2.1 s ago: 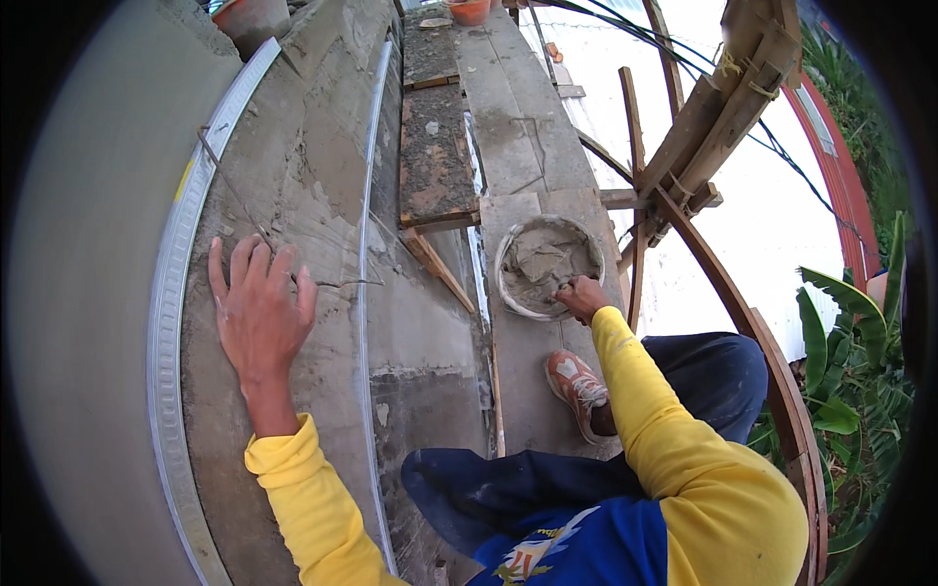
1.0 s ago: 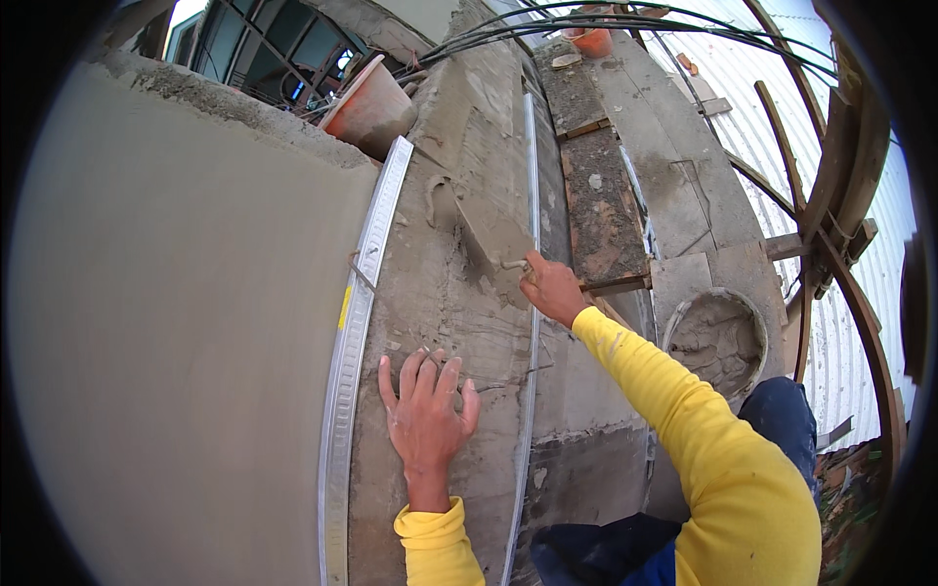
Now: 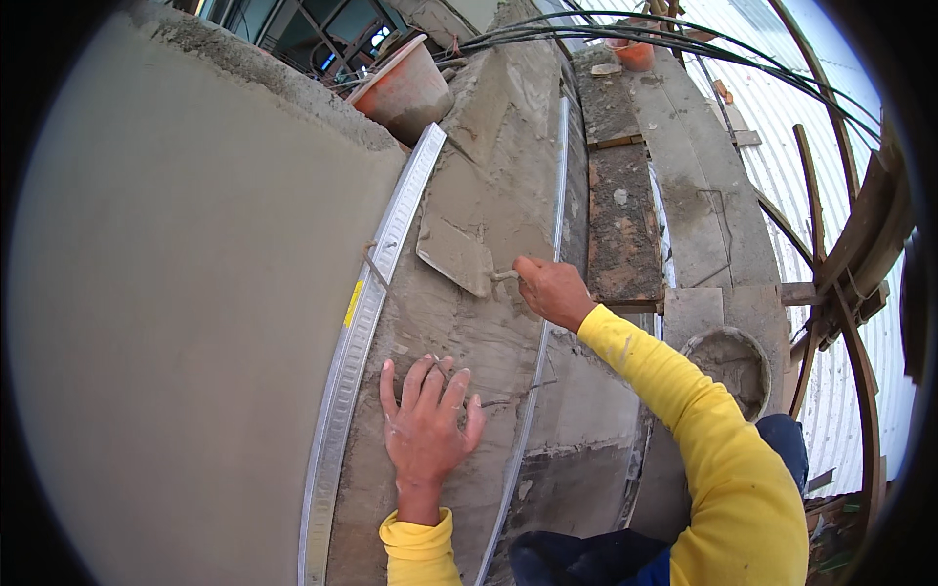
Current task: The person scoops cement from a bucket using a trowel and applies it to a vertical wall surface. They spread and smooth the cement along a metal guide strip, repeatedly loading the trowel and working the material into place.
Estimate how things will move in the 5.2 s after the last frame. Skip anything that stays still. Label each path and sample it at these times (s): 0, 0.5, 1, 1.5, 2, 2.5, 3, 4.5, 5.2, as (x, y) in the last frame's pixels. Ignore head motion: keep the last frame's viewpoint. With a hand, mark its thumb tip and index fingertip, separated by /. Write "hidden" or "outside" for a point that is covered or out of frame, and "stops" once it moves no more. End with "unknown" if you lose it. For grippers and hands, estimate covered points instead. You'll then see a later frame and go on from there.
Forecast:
metal trowel with wooden handle: (469, 267) (529, 239) (487, 290) (482, 277) (486, 230) (492, 310) (522, 305) (753, 388) (580, 365)
left hand: (470, 400)/(463, 374) (474, 399)/(466, 376) (467, 403)/(459, 380) (470, 400)/(461, 375) (473, 397)/(465, 374) (471, 400)/(464, 377) (470, 400)/(461, 377) (442, 469)/(433, 447) outside
right hand: (525, 280)/(525, 268) (562, 261)/(564, 247) (532, 291)/(533, 272) (523, 295)/(526, 280) (528, 254)/(532, 244) (533, 328)/(535, 313) (559, 324)/(562, 314) (772, 421)/(781, 409) (580, 413)/(593, 401)

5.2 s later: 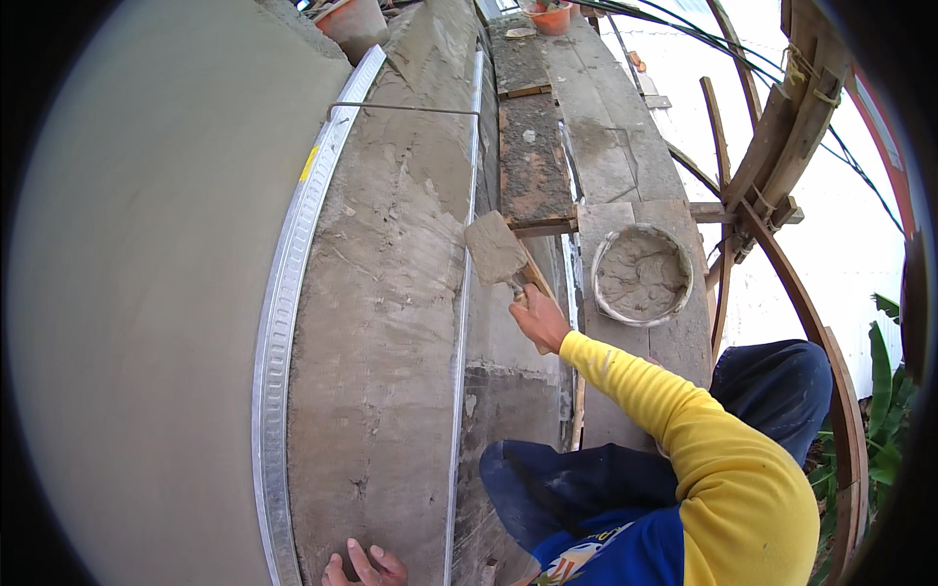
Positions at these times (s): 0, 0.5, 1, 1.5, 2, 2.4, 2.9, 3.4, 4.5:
metal trowel with wooden handle: (504, 265) (474, 293) (443, 273) (470, 262) (474, 291) (457, 303) (447, 281) (449, 223) (479, 293)
right hand: (512, 310)/(521, 301) (481, 338)/(489, 319) (449, 307)/(457, 297) (471, 292)/(477, 284) (467, 331)/(475, 323) (459, 339)/(468, 327) (452, 319)/(456, 308) (450, 261)/(455, 251) (512, 311)/(512, 299)

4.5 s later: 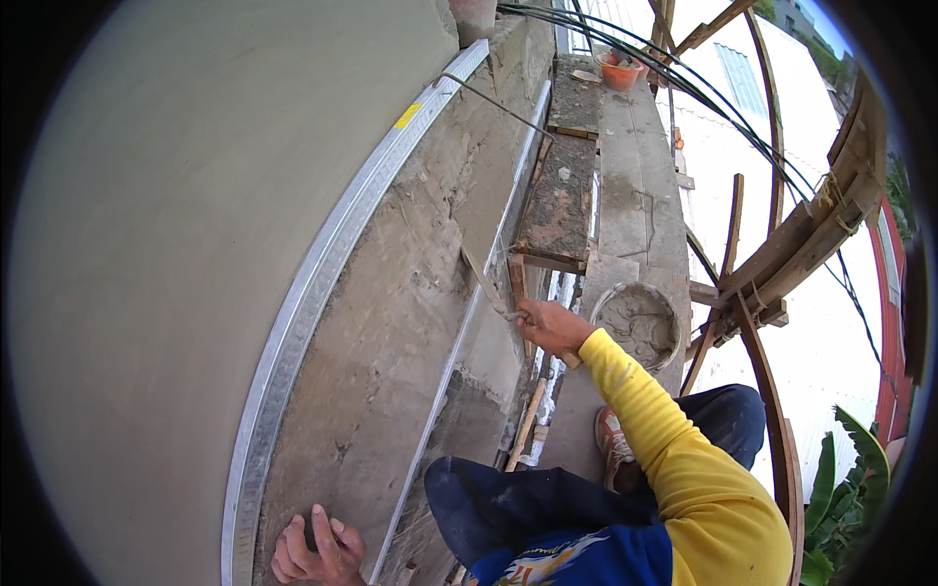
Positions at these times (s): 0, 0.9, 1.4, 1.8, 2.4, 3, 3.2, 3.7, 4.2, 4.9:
metal trowel with wooden handle: (495, 297) (472, 235) (485, 273) (492, 269) (459, 260) (463, 327) (461, 301) (606, 317) (629, 335) (487, 209)
left hand: (329, 523)/(310, 508) (330, 520)/(317, 509) (329, 521)/(317, 510) (325, 518)/(311, 504) (324, 517)/(313, 504) (318, 523)/(306, 509) (322, 516)/(310, 502) (323, 515)/(315, 506) (323, 518)/(314, 508) (311, 515)/(305, 508)
right hand: (522, 323)/(523, 313) (495, 263)/(499, 258) (499, 308)/(505, 303) (513, 297)/(512, 293) (474, 300)/(480, 286) (483, 363)/(487, 352) (461, 349)/(470, 337) (615, 348)/(625, 351) (632, 350)/(639, 366) (501, 251)/(510, 234)

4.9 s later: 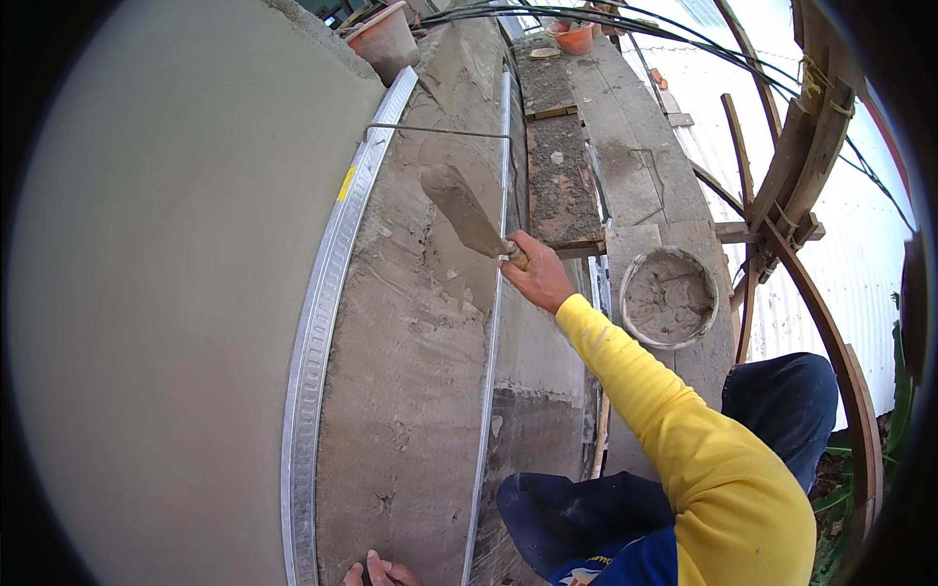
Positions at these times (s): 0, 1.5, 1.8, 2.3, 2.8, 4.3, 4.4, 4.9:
metal trowel with wooden handle: (478, 229) (439, 298) (458, 186) (435, 242) (442, 303) (674, 305) (661, 290) (428, 250)
right hand: (505, 266)/(509, 245) (485, 321)/(491, 311) (492, 210)/(498, 199) (478, 263)/(472, 248) (482, 330)/(484, 317) (667, 345)/(675, 351) (655, 338)/(662, 337) (476, 279)/(481, 260)

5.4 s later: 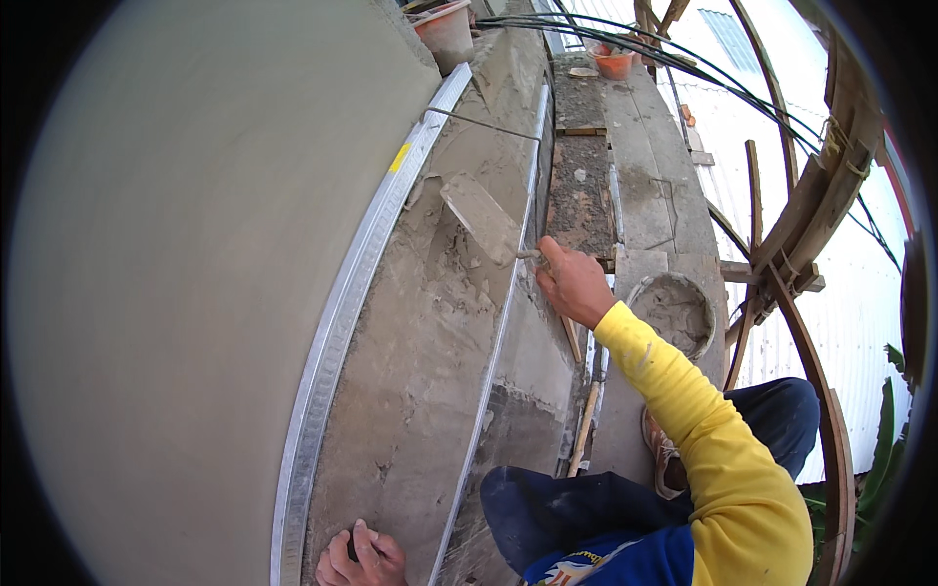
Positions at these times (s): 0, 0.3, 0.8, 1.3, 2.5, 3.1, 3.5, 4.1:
metal trowel with wooden handle: (495, 234) (504, 249) (480, 231) (476, 198) (468, 277) (448, 341) (464, 348) (676, 326)
right hand: (540, 273)/(544, 257) (562, 273)/(560, 259) (540, 258)/(533, 243) (533, 219)/(530, 208) (509, 318)/(517, 305) (481, 387)/(485, 370) (493, 391)/(497, 371) (683, 338)/(694, 354)

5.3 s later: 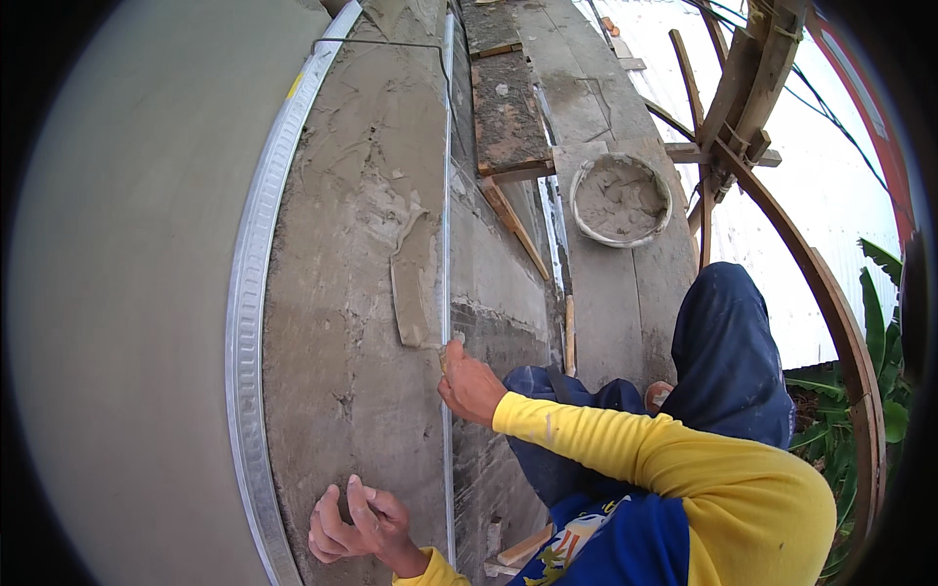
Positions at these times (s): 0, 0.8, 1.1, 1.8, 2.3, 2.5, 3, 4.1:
metal trowel with wooden handle: (422, 322) (419, 303) (435, 296) (434, 284) (451, 285) (440, 313) (449, 287) (470, 351)
left hand: (358, 490)/(351, 480) (344, 518)/(327, 508) (344, 510)/(325, 499) (343, 516)/(323, 506) (339, 513)/(321, 504) (339, 518)/(320, 507) (339, 516)/(319, 505) (341, 519)/(328, 508)
right hand: (442, 379)/(452, 357) (437, 365)/(439, 346) (444, 344)/(453, 328) (444, 330)/(450, 319) (469, 327)/(471, 317) (477, 354)/(474, 334) (475, 332)/(475, 321) (509, 390)/(508, 376)

